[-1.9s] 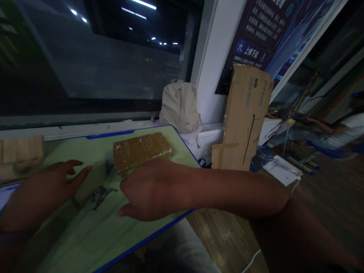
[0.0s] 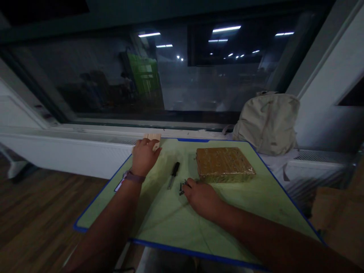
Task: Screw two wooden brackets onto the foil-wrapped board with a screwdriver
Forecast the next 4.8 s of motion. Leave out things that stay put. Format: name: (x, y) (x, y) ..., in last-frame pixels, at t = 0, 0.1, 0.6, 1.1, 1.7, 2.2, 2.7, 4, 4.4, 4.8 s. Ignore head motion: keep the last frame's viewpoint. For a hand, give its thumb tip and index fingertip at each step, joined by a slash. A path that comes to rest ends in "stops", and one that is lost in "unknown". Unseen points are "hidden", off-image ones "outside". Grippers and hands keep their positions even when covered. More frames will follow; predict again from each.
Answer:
curved wooden bracket: hidden hidden hidden hidden (190, 143) (201, 149) (200, 144) (247, 144) (241, 150) (241, 142)
foil-wrapped board: (224, 164) (224, 164) (224, 164) (224, 164) (224, 164) (224, 164) (224, 164) (222, 165) (216, 172) (217, 171)
left hand: (160, 148)/(158, 142) (153, 150)/(150, 141) (148, 154)/(149, 146) (152, 152)/(154, 149) (177, 162)/(180, 159) (183, 167)/(188, 166) (185, 166)/(191, 163) (201, 181)/(208, 170) (200, 181)/(202, 171) (202, 183)/(198, 166)
right hand: (189, 194)/(185, 192) (190, 194)/(185, 193) (190, 194)/(185, 193) (190, 195)/(185, 193) (188, 195)/(184, 193) (186, 193)/(182, 191) (189, 183)/(190, 172) (241, 153)/(238, 145) (238, 160)/(235, 154) (238, 157)/(239, 159)

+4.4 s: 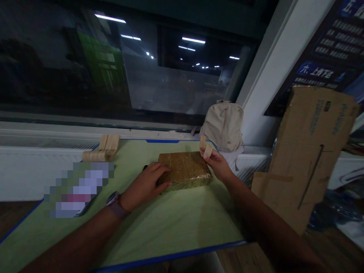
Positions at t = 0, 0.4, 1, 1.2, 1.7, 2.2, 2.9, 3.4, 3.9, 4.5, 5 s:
curved wooden bracket: (205, 148) (205, 141) (169, 159) (168, 162) (167, 160) (168, 160) (168, 160) (167, 163) (168, 162) (167, 163) (168, 166)
left hand: (170, 181)/(171, 171) (172, 182)/(167, 166) (167, 180)/(168, 162) (168, 183)/(170, 165) (160, 169)/(168, 162) (162, 170)/(168, 164) (161, 171)/(169, 163) (161, 174)/(170, 166) (164, 175)/(169, 164) (166, 175)/(167, 160) (169, 178)/(166, 161)
right hand: (203, 157)/(201, 152) (203, 154)/(204, 157) (170, 179)/(167, 175) (171, 181)/(167, 177) (154, 206)/(148, 200) (149, 206)/(146, 199) (153, 224)/(151, 219) (146, 246)/(136, 237) (156, 244)/(152, 243) (176, 155)/(171, 154) (173, 157)/(168, 156)

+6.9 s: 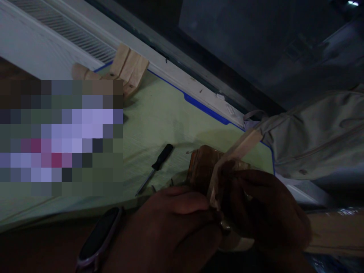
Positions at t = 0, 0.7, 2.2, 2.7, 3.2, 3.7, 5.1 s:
curved wooden bracket: (222, 178) (216, 177) (214, 176) (216, 178) (222, 202) (218, 189) (216, 177)
black-handled screwdriver: (157, 166) (157, 166) (157, 166) (157, 166) (157, 166) (145, 147) (313, 210)
small dark screw: (222, 171) (220, 170) (215, 168) (214, 170) hidden hidden hidden
left hand: (224, 225)/(224, 245) (215, 222)/(230, 235) (215, 223)/(215, 233) (214, 223)/(212, 225) (209, 221)/(203, 213) (207, 217)/(200, 208) (198, 212)/(205, 198)
right hand: (229, 189)/(230, 187) (227, 180)/(220, 184) (219, 183)/(211, 173) (230, 179)/(225, 170) (189, 160)/(171, 152) (168, 144)/(164, 137) (296, 170)/(271, 137)

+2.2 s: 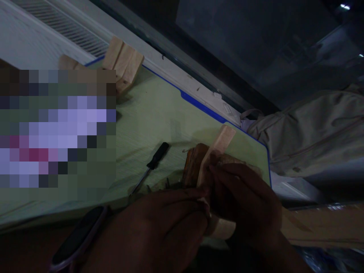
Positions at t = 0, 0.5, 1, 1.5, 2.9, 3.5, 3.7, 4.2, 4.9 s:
curved wooden bracket: (209, 174) (211, 177) (218, 201) (213, 187) (212, 177) (212, 178) (214, 181) stops
black-handled screwdriver: (152, 165) (152, 165) (152, 165) (138, 145) (307, 207) hidden (297, 220) (293, 214) hidden
left hand: (209, 223)/(210, 232) (208, 223)/(207, 224) (204, 220)/(199, 212) (202, 215)/(195, 207) (194, 211)/(200, 196) (194, 211)/(201, 197) (195, 213)/(204, 199) (196, 216)/(208, 201) (194, 213)/(209, 201)
right hand: (215, 181)/(207, 171) (226, 177)/(221, 168) (184, 158)/(166, 151) (163, 142)/(159, 134) (291, 168)/(267, 134) (286, 172)/(283, 121) (272, 165)/(280, 122) (268, 161)/(282, 131) (274, 174)/(281, 148)

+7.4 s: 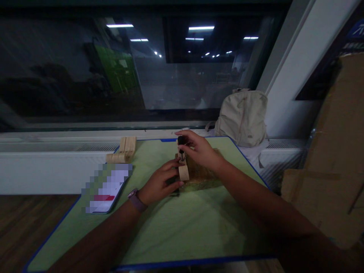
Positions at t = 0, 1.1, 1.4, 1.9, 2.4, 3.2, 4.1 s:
left hand: (184, 183)/(189, 173) (178, 145)/(172, 138) (186, 138)/(180, 135) (182, 137)/(177, 139) (181, 138)/(180, 139) (179, 139)/(178, 136) (179, 139)/(178, 132)
right hand: (180, 146)/(174, 136) (179, 147)/(175, 139) (182, 146)/(179, 138) (185, 164)/(184, 156) (197, 171)/(183, 171) (197, 172)/(183, 175) (196, 175)/(184, 177)

